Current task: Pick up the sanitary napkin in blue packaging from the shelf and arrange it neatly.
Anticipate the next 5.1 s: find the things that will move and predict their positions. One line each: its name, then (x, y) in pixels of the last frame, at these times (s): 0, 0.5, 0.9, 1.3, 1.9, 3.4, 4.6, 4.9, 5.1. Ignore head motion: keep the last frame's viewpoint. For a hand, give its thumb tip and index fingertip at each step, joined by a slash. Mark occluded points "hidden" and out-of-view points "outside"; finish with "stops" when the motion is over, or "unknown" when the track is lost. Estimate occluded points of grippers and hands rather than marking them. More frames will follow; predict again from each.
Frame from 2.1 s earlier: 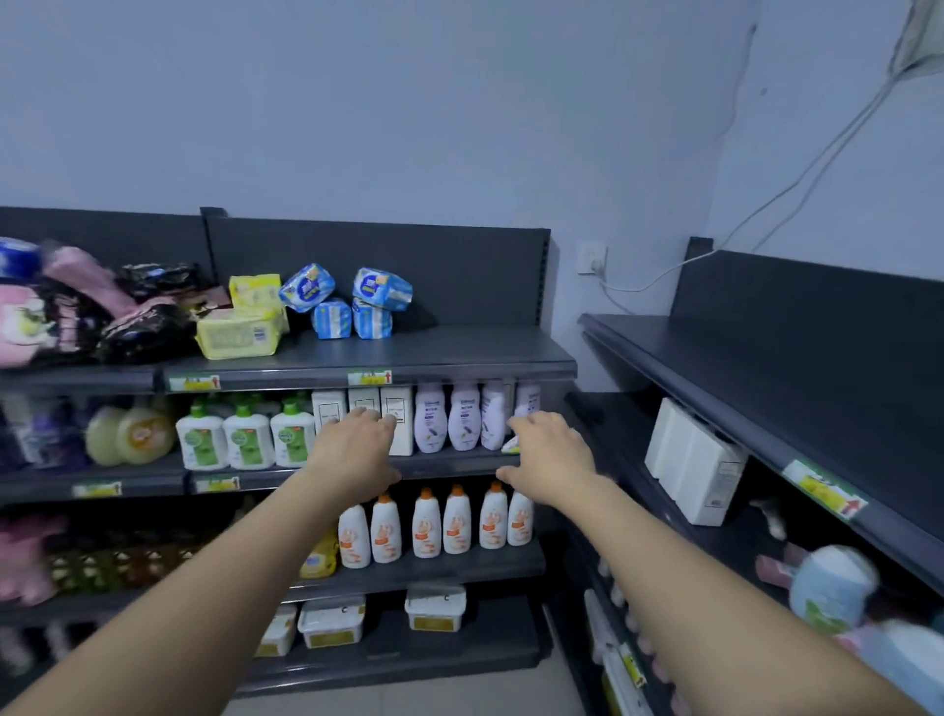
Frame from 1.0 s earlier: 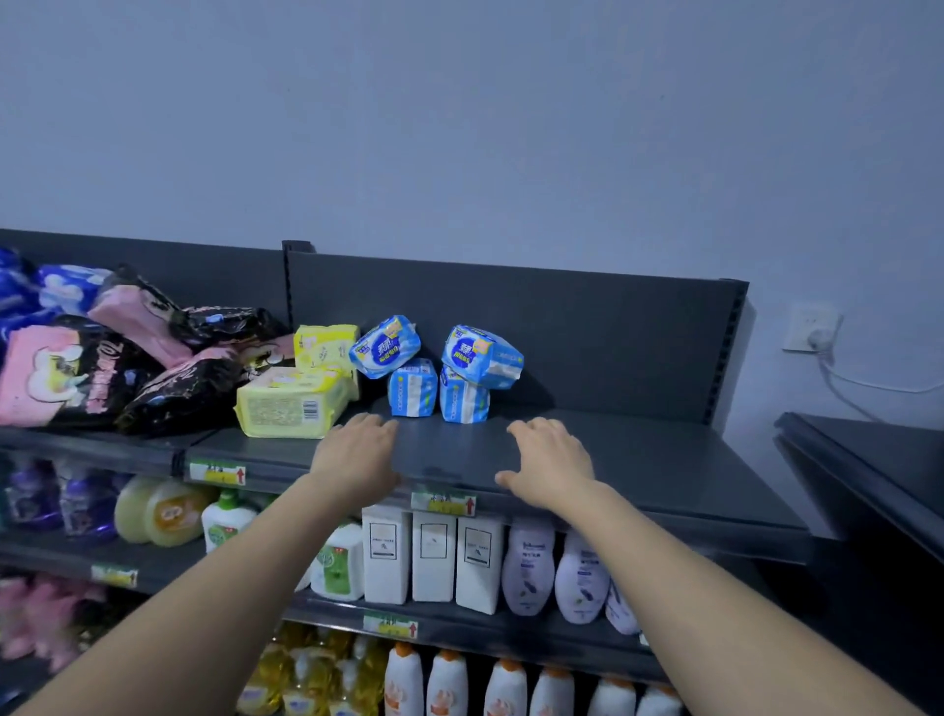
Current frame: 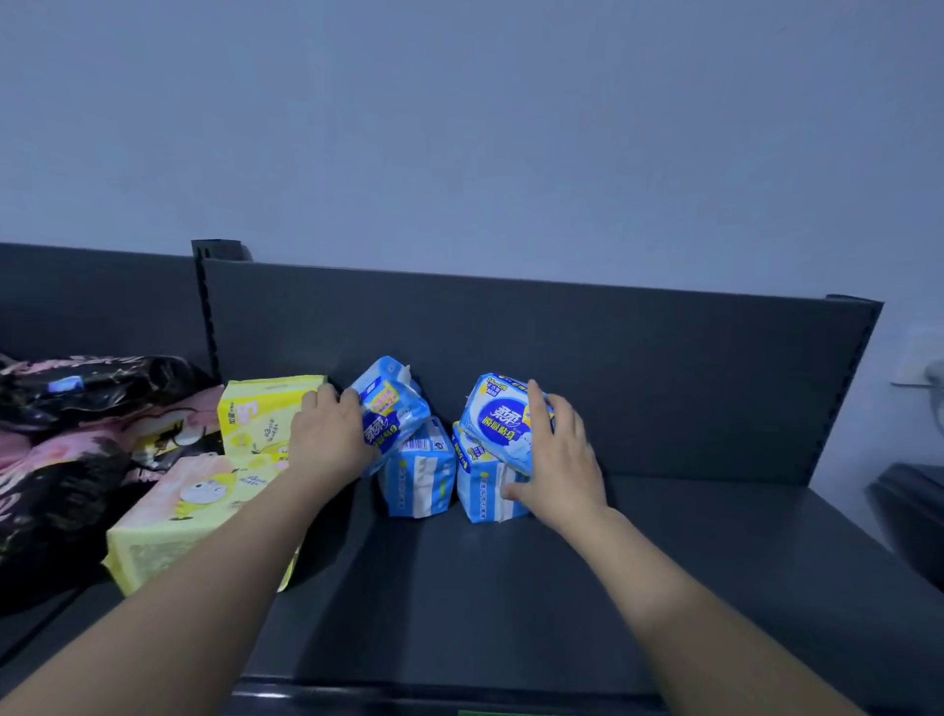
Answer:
blue sanitary napkin pack: (386, 409) (428, 399) (473, 533) (520, 618) outside hidden hidden hidden hidden
blue sanitary napkin pack: (506, 419) (557, 433) (618, 525) (690, 640) outside hidden hidden hidden hidden
left hand: (382, 442)/(349, 397) (422, 399)/(409, 379) (461, 493)/(449, 492) (532, 604)/(498, 567) outside unknown
right hand: (498, 482)/(536, 383) (547, 439)/(609, 401) (633, 496)/(662, 480) (696, 621)/(744, 625) outside unknown

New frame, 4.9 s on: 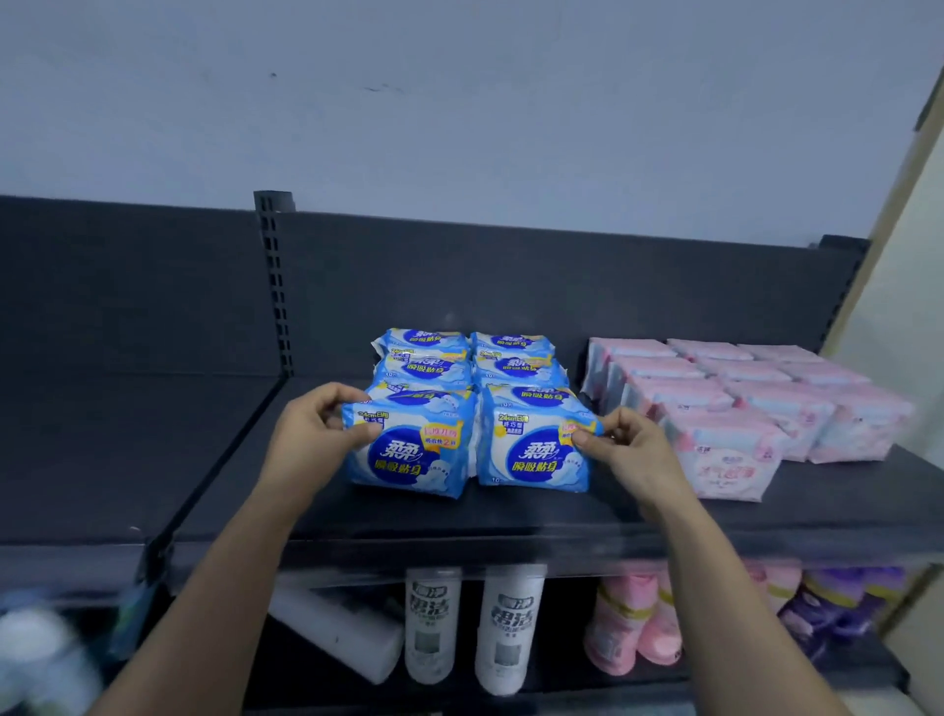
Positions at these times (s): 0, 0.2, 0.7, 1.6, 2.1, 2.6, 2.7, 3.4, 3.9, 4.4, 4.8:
blue sanitary napkin pack: (409, 446) (412, 447) (432, 461) (416, 480) hidden hidden hidden hidden hidden hidden hidden
blue sanitary napkin pack: (535, 440) (534, 444) (533, 444) (531, 484) hidden hidden hidden hidden hidden hidden hidden
left hand: (377, 431)/(369, 408) (376, 431)/(367, 413) (400, 476)/(341, 397) outside unknown
right hand: (573, 441)/(597, 441) (555, 445)/(591, 441) (541, 473)/(572, 401) outside unknown

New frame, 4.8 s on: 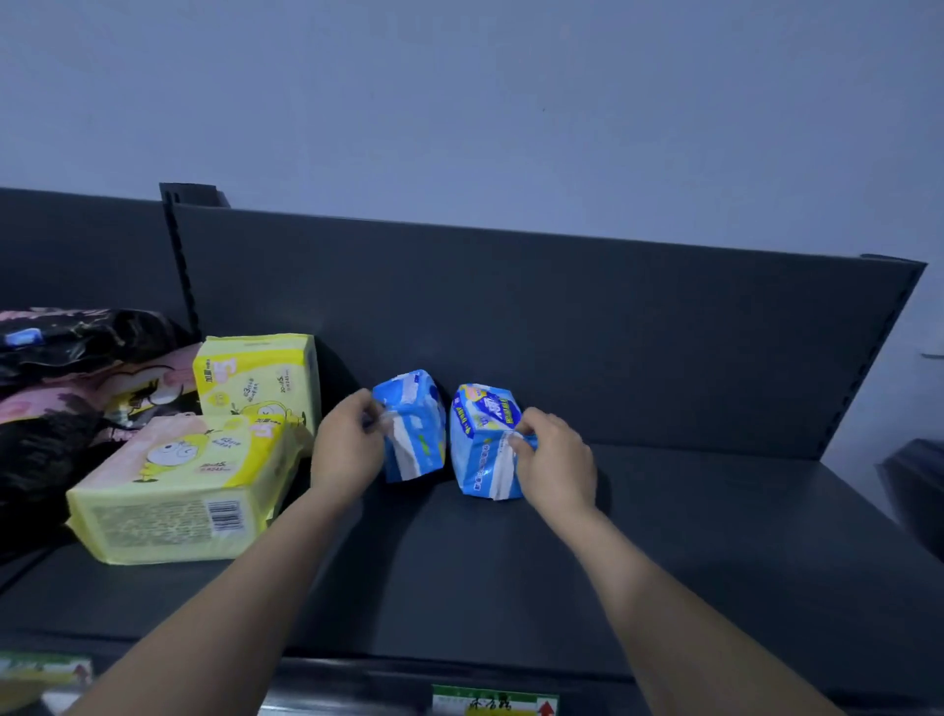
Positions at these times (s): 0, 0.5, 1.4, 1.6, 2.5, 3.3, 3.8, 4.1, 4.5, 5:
blue sanitary napkin pack: (409, 427) (392, 466) (393, 497) (384, 505) (373, 503) (434, 504) (648, 570) (807, 710) outside hidden
blue sanitary napkin pack: (488, 441) (515, 464) (507, 457) (490, 455) (520, 416) (563, 475) (830, 577) outside hidden hidden
left hand: (382, 416)/(379, 425) (338, 486)/(343, 428) (395, 467)/(397, 413) (387, 481)/(379, 440) (383, 522)/(330, 465) (407, 499)/(392, 485) (605, 551)/(581, 521) (740, 669)/(705, 612) outside unknown
right hand: (515, 430)/(522, 436) (572, 465)/(569, 467) (545, 451)/(549, 465) (510, 459)/(534, 486) (500, 460)/(540, 418) (602, 457)/(606, 448) (875, 570)/(903, 557) outside unknown

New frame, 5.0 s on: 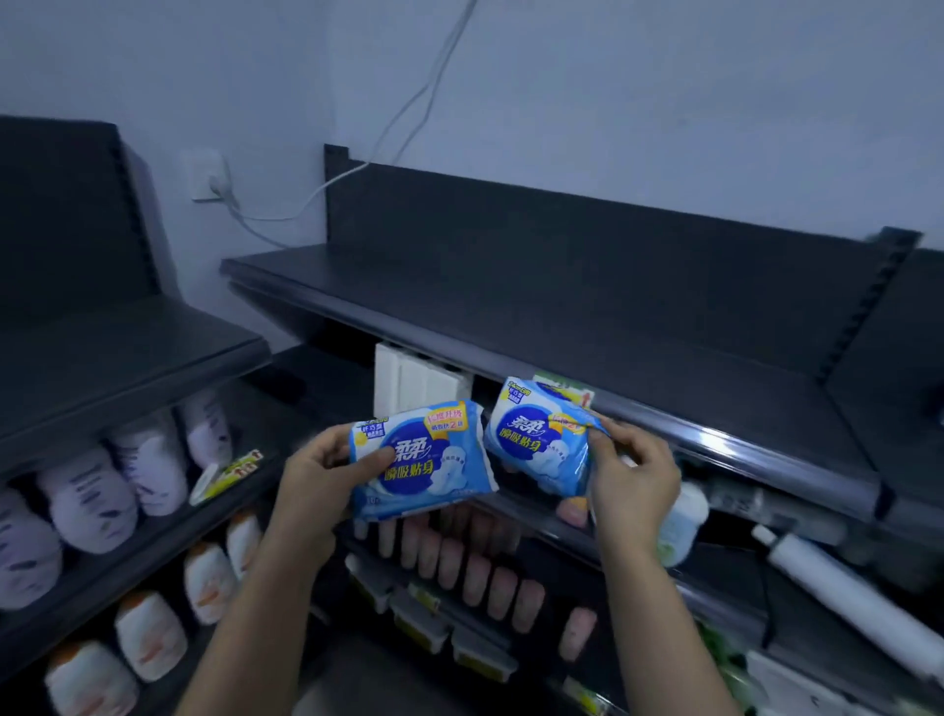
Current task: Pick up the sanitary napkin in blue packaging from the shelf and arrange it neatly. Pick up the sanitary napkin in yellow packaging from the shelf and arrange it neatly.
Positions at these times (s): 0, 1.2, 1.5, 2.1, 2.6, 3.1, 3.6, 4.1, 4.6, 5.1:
blue sanitary napkin pack: (420, 459) (869, 326) (882, 343) (913, 367) (923, 365) (925, 366) (925, 366) (925, 366) hidden hidden
blue sanitary napkin pack: (543, 437) outside (942, 414) (942, 407) (937, 405) (937, 405) outside outside hidden hidden
left hand: (394, 457)/(384, 436) (853, 321)/(838, 304) (871, 335)/(855, 315) (890, 381)/(869, 359) (860, 381)/(888, 348) (902, 434)/(875, 395) (776, 432)/(754, 380) (574, 483)/(536, 431) (192, 641)/(141, 565) outside
right hand: (595, 433)/(602, 420) outside outside outside outside (943, 427)/outside (851, 451)/(860, 408) (667, 481)/(660, 428) (378, 550)/(371, 469) outside

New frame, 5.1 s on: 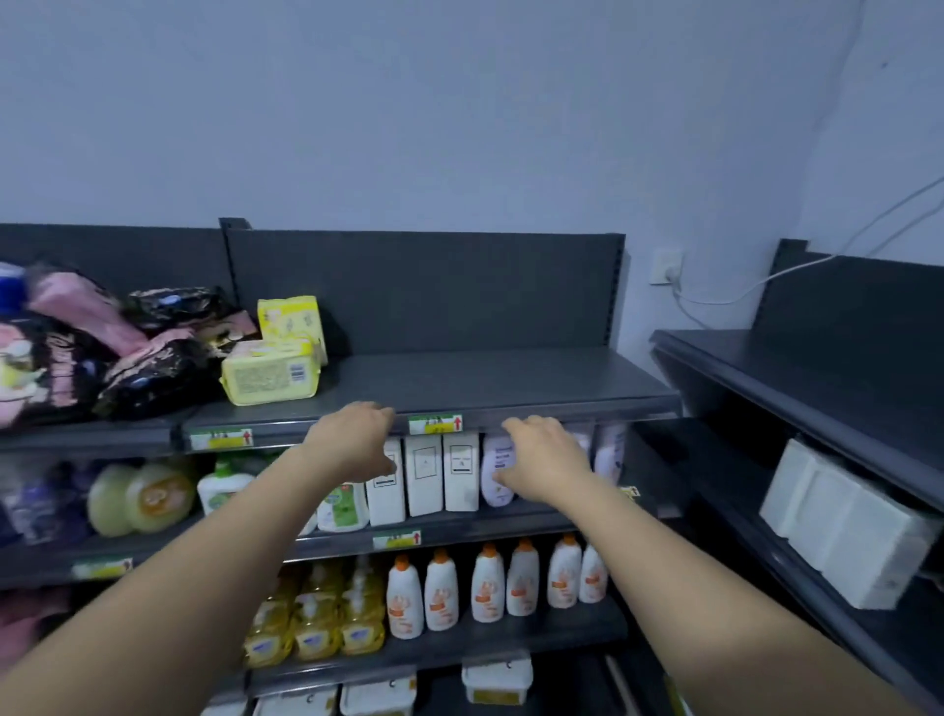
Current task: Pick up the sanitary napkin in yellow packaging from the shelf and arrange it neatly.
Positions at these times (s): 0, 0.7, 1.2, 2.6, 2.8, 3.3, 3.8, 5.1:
yellow sanitary napkin pack: (271, 371) (271, 371) (281, 367) (347, 352) (354, 351) (368, 351) (367, 351) (622, 397)
yellow sanitary napkin pack: (292, 323) (292, 323) (292, 323) (304, 326) (316, 322) (315, 334) (311, 337) (530, 353)
left hand: (396, 462)/(389, 418) (262, 410)/(250, 382) (260, 350)/(233, 356) (306, 344)/(272, 315) (320, 348)/(292, 318) (321, 326)/(306, 317) (304, 350)/(288, 333) (505, 345)/(490, 343)
right hand: (493, 468)/(507, 423) (332, 402)/(343, 372) (295, 373)/(310, 352) (367, 356)/(385, 347) (374, 355)/(393, 347) (389, 352)/(406, 347) (388, 352)/(404, 348) (660, 400)/(685, 409)

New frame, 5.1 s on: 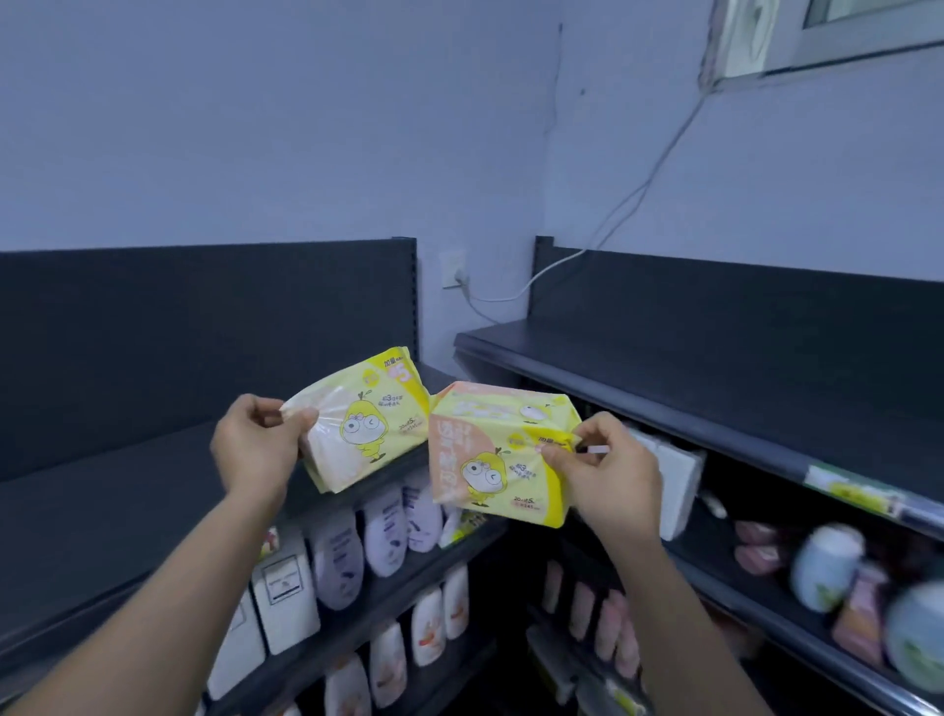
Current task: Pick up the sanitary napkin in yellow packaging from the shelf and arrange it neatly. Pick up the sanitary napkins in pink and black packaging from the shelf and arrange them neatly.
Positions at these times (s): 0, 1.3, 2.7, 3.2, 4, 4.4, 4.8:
yellow sanitary napkin pack: (501, 453) outside outside outside outside outside hidden
yellow sanitary napkin pack: (358, 419) outside outside outside outside hidden hidden
left hand: (312, 412)/(288, 416) outside outside outside (932, 494)/(875, 432) (752, 549)/(695, 491) (499, 636)/(440, 554)
right hand: (541, 444)/(572, 449) outside outside outside outside (863, 520)/(833, 466) (641, 555)/(612, 488)

